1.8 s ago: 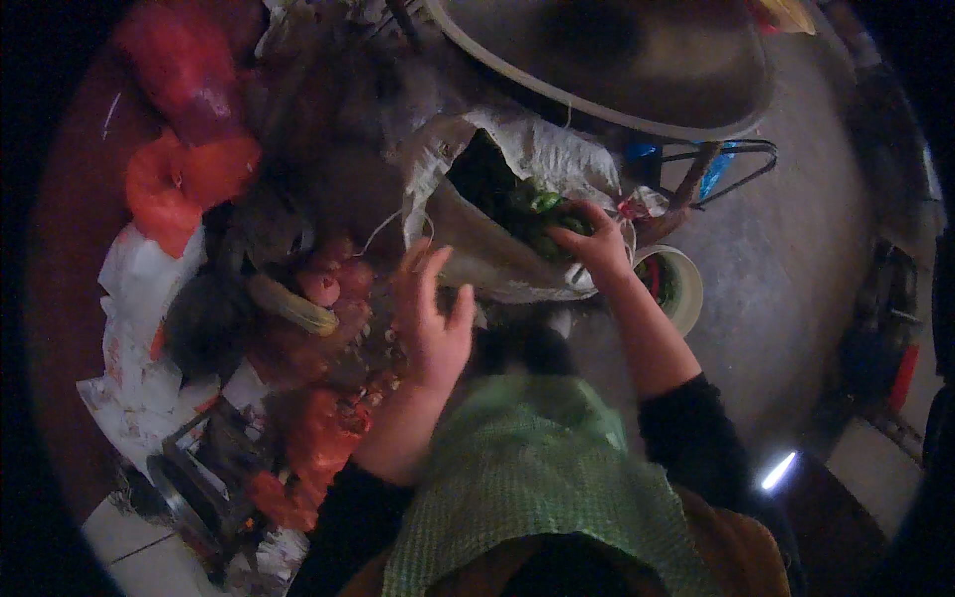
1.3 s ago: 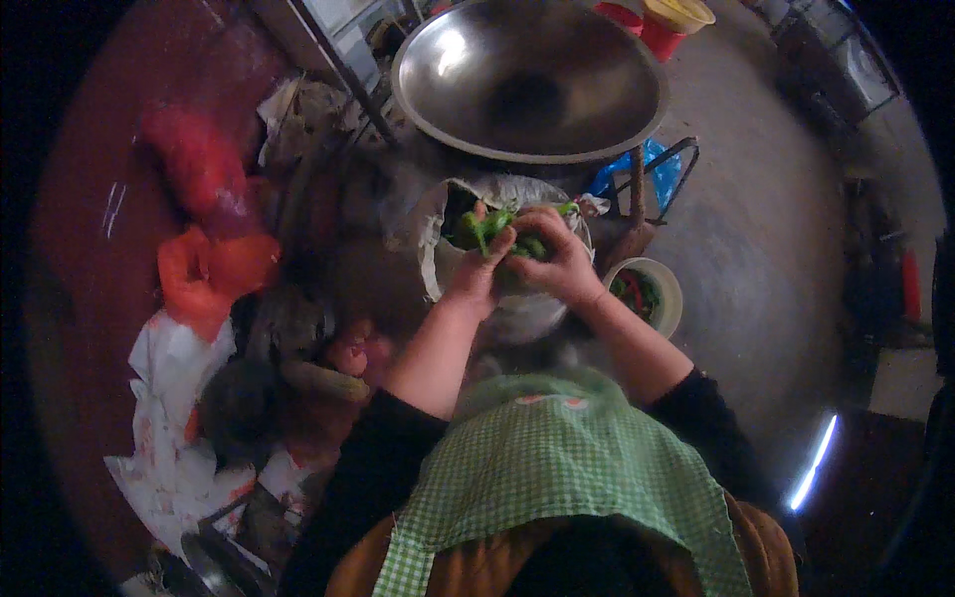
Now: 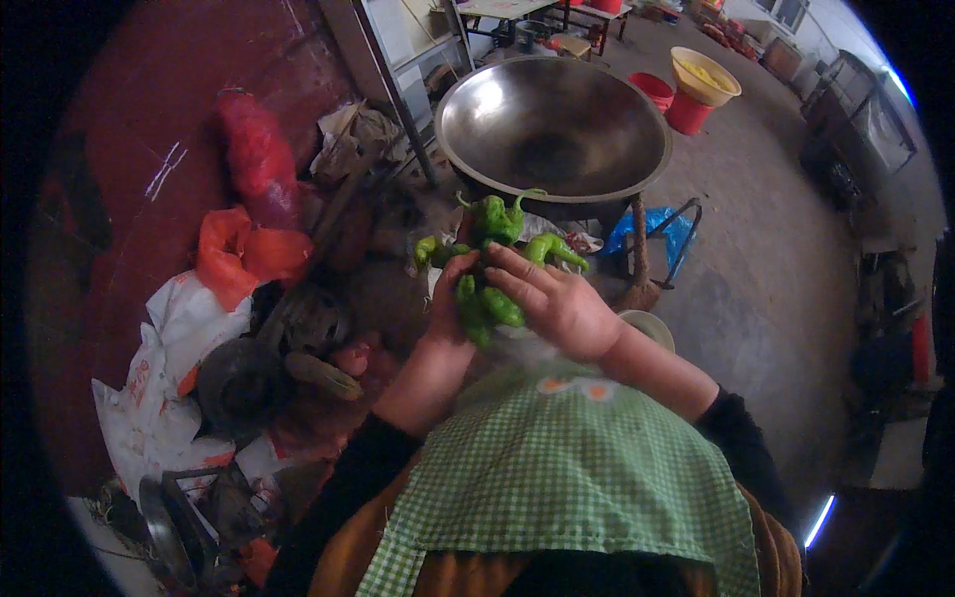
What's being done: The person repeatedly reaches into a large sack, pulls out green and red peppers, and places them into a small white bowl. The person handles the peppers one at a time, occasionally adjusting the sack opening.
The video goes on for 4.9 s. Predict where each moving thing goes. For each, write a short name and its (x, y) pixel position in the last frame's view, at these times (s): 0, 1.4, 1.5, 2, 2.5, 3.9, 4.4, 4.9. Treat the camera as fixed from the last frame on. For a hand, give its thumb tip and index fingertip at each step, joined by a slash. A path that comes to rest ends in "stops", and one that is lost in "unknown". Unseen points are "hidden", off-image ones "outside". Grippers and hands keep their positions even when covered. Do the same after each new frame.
bunch of green peppers: (495, 266) (509, 316) (512, 316) (518, 331) (517, 339) (528, 356) (531, 362) (518, 364)
small handful of green peppers: hidden (546, 305) (547, 306) (552, 324) (551, 336) (567, 359) (666, 357) hidden
curled green pepper: hidden hidden hidden hidden hidden hidden (571, 398) (582, 365)
left hand: (460, 246)/(490, 239) (517, 289)/(544, 261) (525, 286)/(552, 259) (545, 311)/(564, 282) (537, 322)/(557, 309) (553, 337)/(571, 330) (569, 329)/(600, 334) (551, 318)/(580, 331)
right hand: (531, 310)/(498, 272) (559, 264)/(550, 272) (561, 265)/(552, 276) (567, 293)/(580, 286) (594, 317)/(602, 306) (576, 375)/(578, 308) (672, 345)/(675, 332) (588, 374)/(584, 369)

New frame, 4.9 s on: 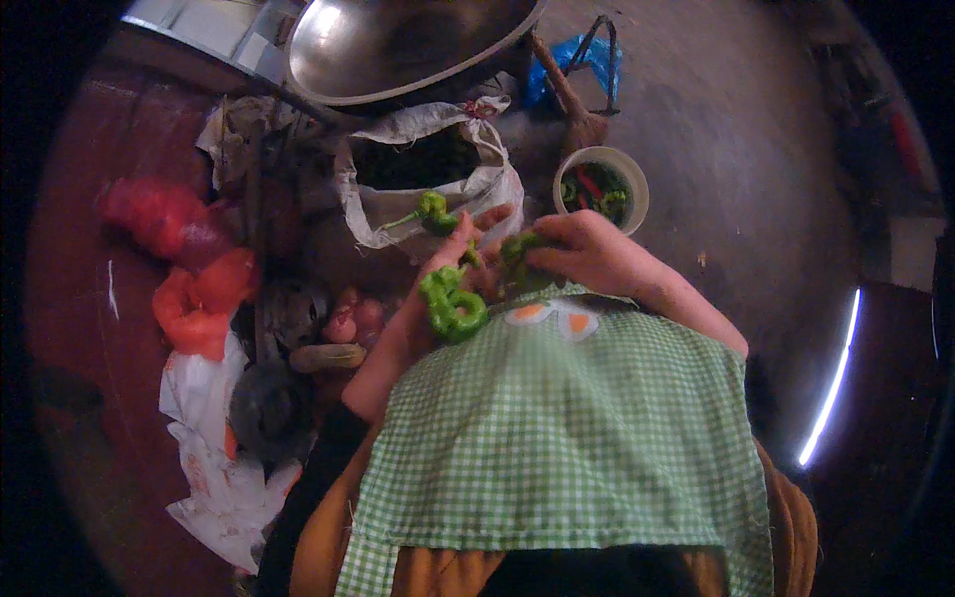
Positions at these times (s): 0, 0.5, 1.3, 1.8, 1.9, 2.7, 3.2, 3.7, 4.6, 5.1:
bunch of green peppers: (454, 281) (426, 280) (458, 266) (465, 265) (469, 268) (476, 300) (456, 280) (437, 275) (450, 257) (487, 213)
curled green pepper: (522, 251) (514, 204) (491, 229) (506, 227) (513, 235) (539, 137) hidden hidden hidden hidden
twisted green pepper: hidden hidden hidden hidden hidden hidden (499, 226) (508, 222) (515, 215) hidden
left hand: (463, 215)/(507, 210) (429, 226)/(479, 214) (482, 223)/(495, 209) (482, 223)/(497, 208) (491, 226)/(506, 213) (498, 233)/(525, 234) (466, 215)/(496, 229) (478, 220)/(483, 222) (487, 195)/(493, 194) (465, 146)/(491, 158)
right hand: (533, 260)/(530, 253) (521, 202)/(507, 200) (521, 240)/(502, 218) (554, 233)/(546, 201) (547, 250)/(538, 211) (557, 161)/(552, 148) (527, 202)/(516, 190) (524, 211)/(515, 195) (558, 245)/(533, 204) (587, 184)/(588, 162)

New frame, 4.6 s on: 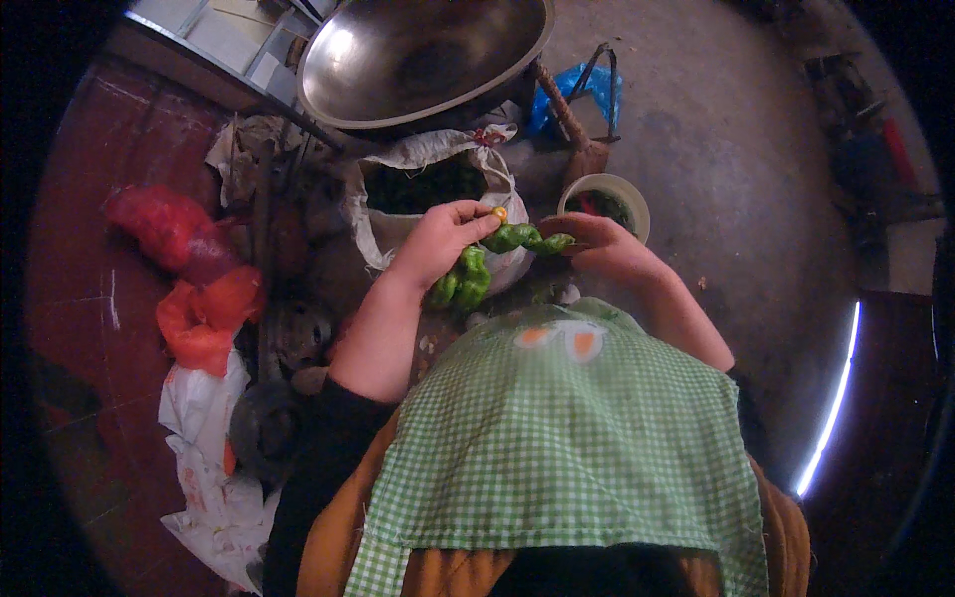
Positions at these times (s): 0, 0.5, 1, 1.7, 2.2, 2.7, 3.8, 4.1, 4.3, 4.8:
bunch of green peppers: (463, 279) (497, 237) (511, 222) (515, 247) (502, 238) hidden hidden hidden hidden hidden
bunch of green peppers: hidden hidden hidden hidden hidden hidden hidden (410, 200) (383, 196) (415, 207)
left hand: (499, 220)/(504, 219) (477, 172)/(501, 183) (519, 217)/(517, 196) (525, 261)/(517, 225) (520, 262)/(502, 205) (483, 229)/(469, 209) (426, 213)/(420, 193) (402, 210)/(397, 194) (365, 211)/(362, 191) (383, 237)/(394, 189)
right hand: (566, 267)/(542, 228) (593, 209)/(594, 187) (536, 220)/(532, 200) (524, 217)/(524, 220) (548, 263)/(540, 244) (611, 234)/(617, 221) (572, 322)/(570, 308) (566, 301)/(560, 286) (538, 248)/(532, 237) (479, 162)/(444, 158)

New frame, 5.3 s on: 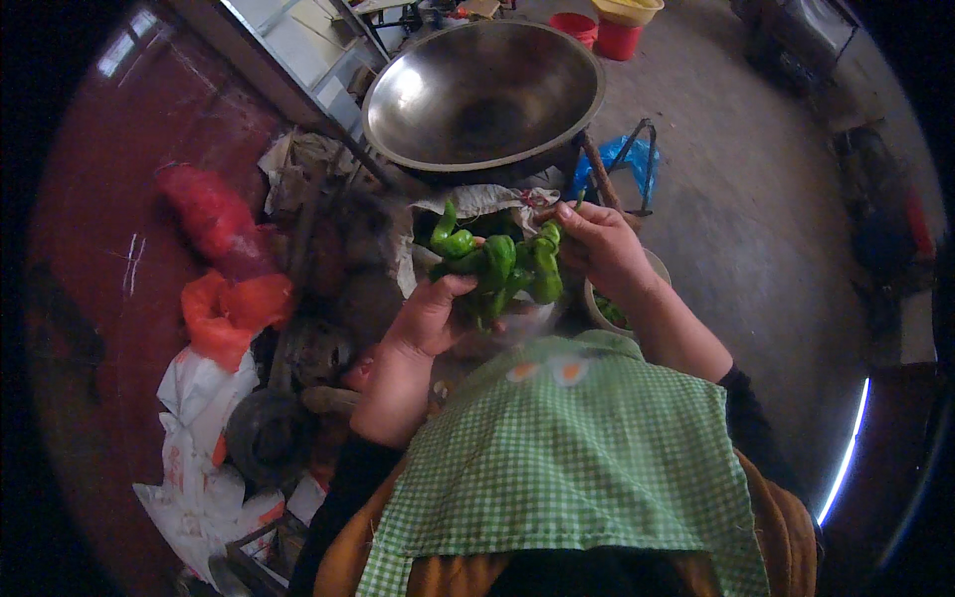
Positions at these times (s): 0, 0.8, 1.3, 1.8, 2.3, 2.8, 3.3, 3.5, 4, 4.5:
bunch of green peppers: (495, 264) (464, 257) (479, 251) (476, 258) (466, 250) (480, 225) (490, 238) (483, 231) (486, 230) (631, 255)
left hand: (468, 279)/(483, 241) (442, 271)/(453, 238) (472, 267)/(474, 236) (459, 273)/(475, 239) (450, 248)/(474, 234) (471, 229)/(493, 226) (479, 230)/(468, 217) (491, 238)/(467, 217) (514, 252)/(480, 220) (636, 297)/(633, 256)
right hand: (563, 207)/(542, 217) (556, 259)/(548, 229) (523, 252)/(534, 248) (538, 255)/(538, 273) (552, 292)/(557, 283) (498, 286)/(484, 271) (512, 271)/(525, 264) (509, 276)/(523, 274) (537, 309)/(546, 308) (622, 366)/(622, 362)

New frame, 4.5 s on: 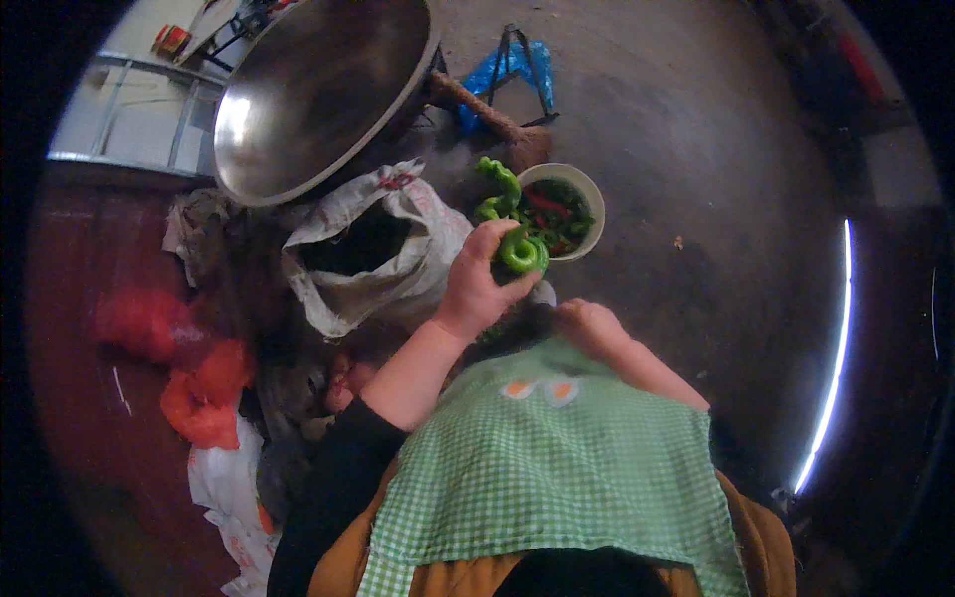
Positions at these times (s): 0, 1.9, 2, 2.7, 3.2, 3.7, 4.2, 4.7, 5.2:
bunch of green peppers: hidden hidden hidden (360, 260) (283, 322) (278, 314) (300, 305) (355, 306) (374, 308)
left hand: (535, 275)/(515, 228) (429, 230)/(414, 218) (425, 217)/(417, 206) (369, 265)/(364, 250) (280, 322)/(277, 296) (271, 304)/(256, 282) (300, 295)/(292, 269) (391, 338)/(355, 269) (375, 307)/(375, 276)
right hand: (559, 326)/(560, 318) (531, 388)/(531, 383) (533, 391)/(534, 386) (527, 368)/(525, 362) (388, 264)/(390, 267) (354, 356)/(371, 344) (425, 358)/(414, 346) (366, 254)/(362, 243) (391, 299)/(392, 285)

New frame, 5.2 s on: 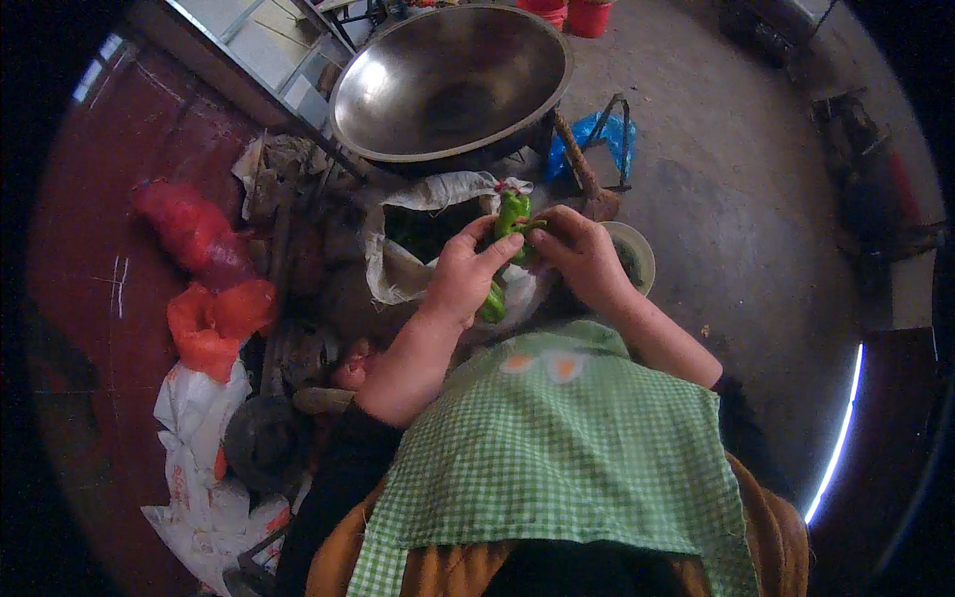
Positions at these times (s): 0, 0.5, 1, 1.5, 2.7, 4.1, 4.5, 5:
bunch of green peppers: (509, 243) (532, 255) (581, 260) hidden hidden hidden hidden hidden
long green pepper: hidden hidden hidden hidden hidden (557, 257) (588, 238) (564, 228)
left hand: (515, 238)/(515, 222) (538, 275)/(531, 247) (592, 246)/(586, 245) (476, 236)/(476, 235) (468, 246)/(463, 242) (479, 265)/(480, 264) (500, 252)/(510, 265) (452, 250)/(449, 249)
right hand: (531, 237)/(529, 231) (551, 254)/(550, 255) (581, 356)/(582, 333) (593, 379)/(592, 371) (573, 415)/(574, 409) (567, 240)/(564, 240) (607, 219)/(597, 219) (574, 228)/(569, 212)

